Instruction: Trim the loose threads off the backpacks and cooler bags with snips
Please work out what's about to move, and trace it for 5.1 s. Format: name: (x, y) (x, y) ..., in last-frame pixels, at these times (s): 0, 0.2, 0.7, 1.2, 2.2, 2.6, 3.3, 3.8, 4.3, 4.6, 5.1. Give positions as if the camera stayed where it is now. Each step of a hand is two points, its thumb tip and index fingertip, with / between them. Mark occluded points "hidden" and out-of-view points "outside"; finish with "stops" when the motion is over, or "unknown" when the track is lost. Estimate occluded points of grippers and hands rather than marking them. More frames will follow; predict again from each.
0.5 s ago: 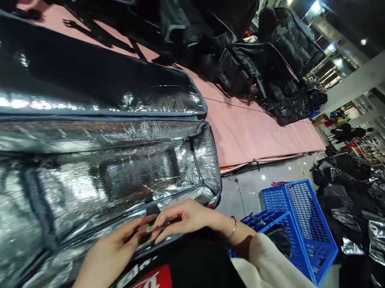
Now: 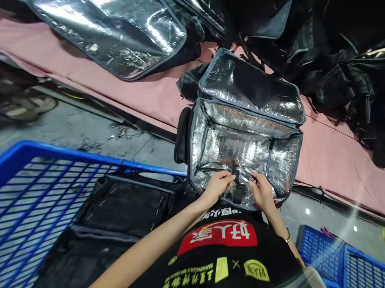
black cooler bag with silver foil lining: (245, 132) (246, 132) (246, 131) (246, 131) (242, 132) (248, 138) (247, 138) (247, 147) (246, 151) (240, 152) (240, 152)
black thread snips with red ribbon: (255, 181) (252, 182) (255, 181) (257, 184) (297, 198) (297, 194) (296, 189) (310, 197) (267, 122) (263, 121) (273, 121)
left hand: (238, 177)/(232, 184) (239, 178)/(232, 186) (239, 179)/(233, 187) (237, 177)/(238, 178) (237, 181)/(240, 183) (186, 171)/(186, 166) (182, 156)/(179, 160) (176, 141)/(172, 145) (244, 126)/(247, 130) (251, 134)/(249, 136) (251, 133)/(250, 136)
right hand: (252, 182)/(250, 175) (250, 183)/(247, 176) (252, 182)/(248, 175) (249, 186)/(247, 180) (289, 190)/(293, 192) (287, 191)/(291, 196) (287, 185)/(287, 186) (300, 194)/(305, 201) (264, 125)/(264, 125) (261, 124)/(263, 129) (273, 122)/(272, 118)

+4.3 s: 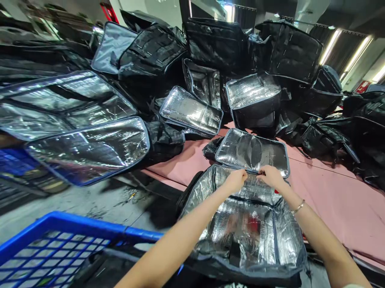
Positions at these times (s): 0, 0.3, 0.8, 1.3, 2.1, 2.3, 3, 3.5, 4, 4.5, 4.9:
black cooler bag with silver foil lining: (248, 200) (243, 203) (243, 202) (243, 200) (243, 200) (243, 199) (242, 200) (242, 199) (241, 200) stops
black thread snips with red ribbon: (262, 172) (259, 171) (267, 171) (262, 174) (265, 174) (264, 173) (260, 171) (267, 171) (266, 174) (276, 176) (264, 189)
left hand: (244, 178)/(247, 181) (251, 183)/(249, 186) (251, 183)/(250, 186) (251, 183)/(250, 185) (251, 173)/(251, 175) (248, 172)/(250, 176) (249, 171)/(251, 175) (249, 172)/(252, 173) (258, 177)/(257, 179) (248, 176)/(251, 172) (245, 180)/(248, 180)
right hand: (260, 174)/(260, 174) (258, 173)/(261, 178) (266, 172)/(266, 168) (263, 177)/(261, 174) (267, 174)/(265, 172) (266, 174)/(264, 172) (259, 172)/(257, 171) (267, 171)/(265, 169) (268, 175)/(265, 173) (269, 173)/(268, 173) (262, 181)/(259, 187)

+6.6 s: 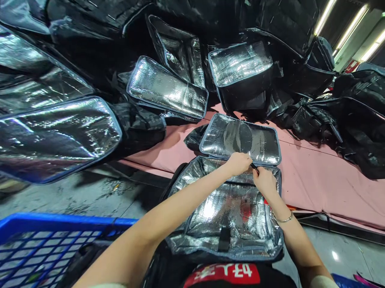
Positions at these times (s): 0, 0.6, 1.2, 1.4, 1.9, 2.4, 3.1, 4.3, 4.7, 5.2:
black cooler bag with silver foil lining: (231, 187) (231, 186) (232, 186) (231, 186) (231, 186) (232, 186) (232, 184) (235, 189) (236, 188) (241, 181)
black thread snips with red ribbon: (255, 169) (249, 168) (252, 170) (252, 170) (253, 171) (250, 168) (269, 168) (282, 170) stops
left hand: (247, 165)/(247, 166) (242, 160)/(242, 163) (237, 160)/(237, 160) (238, 163)/(239, 162) (240, 163)/(240, 164) (241, 158)/(238, 160) (238, 166)/(234, 171) (198, 157)/(199, 157) (198, 158)/(195, 162) unknown
right hand: (256, 171)/(257, 174) (249, 169)/(250, 173) (252, 171)/(254, 175) (252, 171)/(254, 175) (252, 172)/(253, 176) (250, 170)/(252, 172) (267, 161)/(263, 167) (280, 170)/(278, 167) stops

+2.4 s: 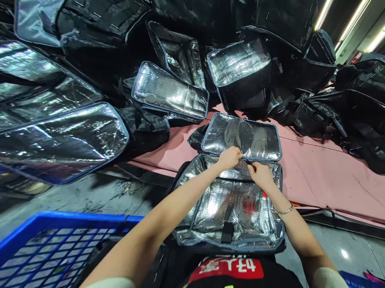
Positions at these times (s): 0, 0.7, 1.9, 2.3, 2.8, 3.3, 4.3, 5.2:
black cooler bag with silver foil lining: (233, 182) (233, 180) (236, 185) (237, 185) (242, 178) (238, 184) (239, 191) (239, 190)
black thread snips with red ribbon: (251, 165) (269, 163) (283, 166) (283, 165) (284, 165) (279, 158) (252, 150) (246, 150)
left hand: (241, 155)/(239, 157) (237, 162)/(234, 167) (200, 155)/(201, 155) (199, 156)/(197, 159) unknown
right hand: (251, 166)/(253, 169) (267, 157)/(263, 163) (280, 165)/(279, 163) (280, 165)/(279, 162) (280, 164)/(280, 162) (273, 158)/(273, 158) (248, 155)/(249, 157) (245, 155)/(246, 157)

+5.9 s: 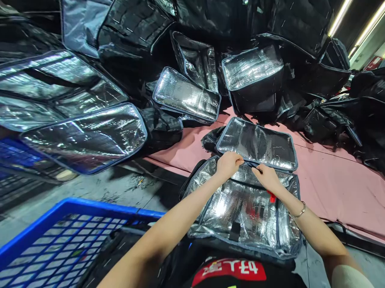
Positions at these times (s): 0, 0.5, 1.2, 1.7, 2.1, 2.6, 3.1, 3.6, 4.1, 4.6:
black thread snips with red ribbon: (256, 168) (252, 169) (270, 164) (266, 168) (267, 170) (270, 170) (269, 169) (271, 169) (261, 164) (268, 156)
left hand: (241, 160)/(242, 163) (244, 162)/(243, 163) (253, 160)/(254, 161) (253, 164)/(254, 165) (253, 164)/(253, 165) (255, 162)/(255, 163) (261, 163)/(260, 163) (256, 157)/(255, 159) stops
right hand: (254, 169)/(255, 173) (250, 169)/(252, 173) (269, 165)/(271, 163) (265, 170)/(268, 168) (267, 171)/(270, 169) (269, 170)/(271, 171) (269, 171)/(271, 170) (269, 170)/(269, 170) (262, 166)/(262, 166) (267, 160)/(268, 157)

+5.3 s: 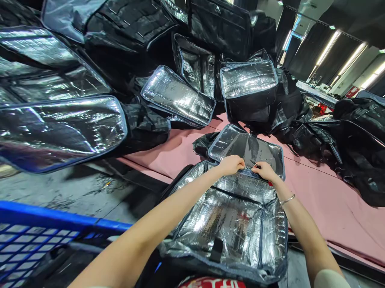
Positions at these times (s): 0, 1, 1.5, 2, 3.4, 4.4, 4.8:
black thread snips with red ribbon: (256, 165) (256, 170) (256, 169) (256, 169) (261, 165) (260, 168) (259, 173)
right hand: (253, 169)/(254, 172) (260, 171)/(256, 170) (259, 171)/(258, 168) (260, 171)/(258, 171) (258, 169)/(257, 164) (260, 170)/(259, 167) (265, 172)/(261, 171)

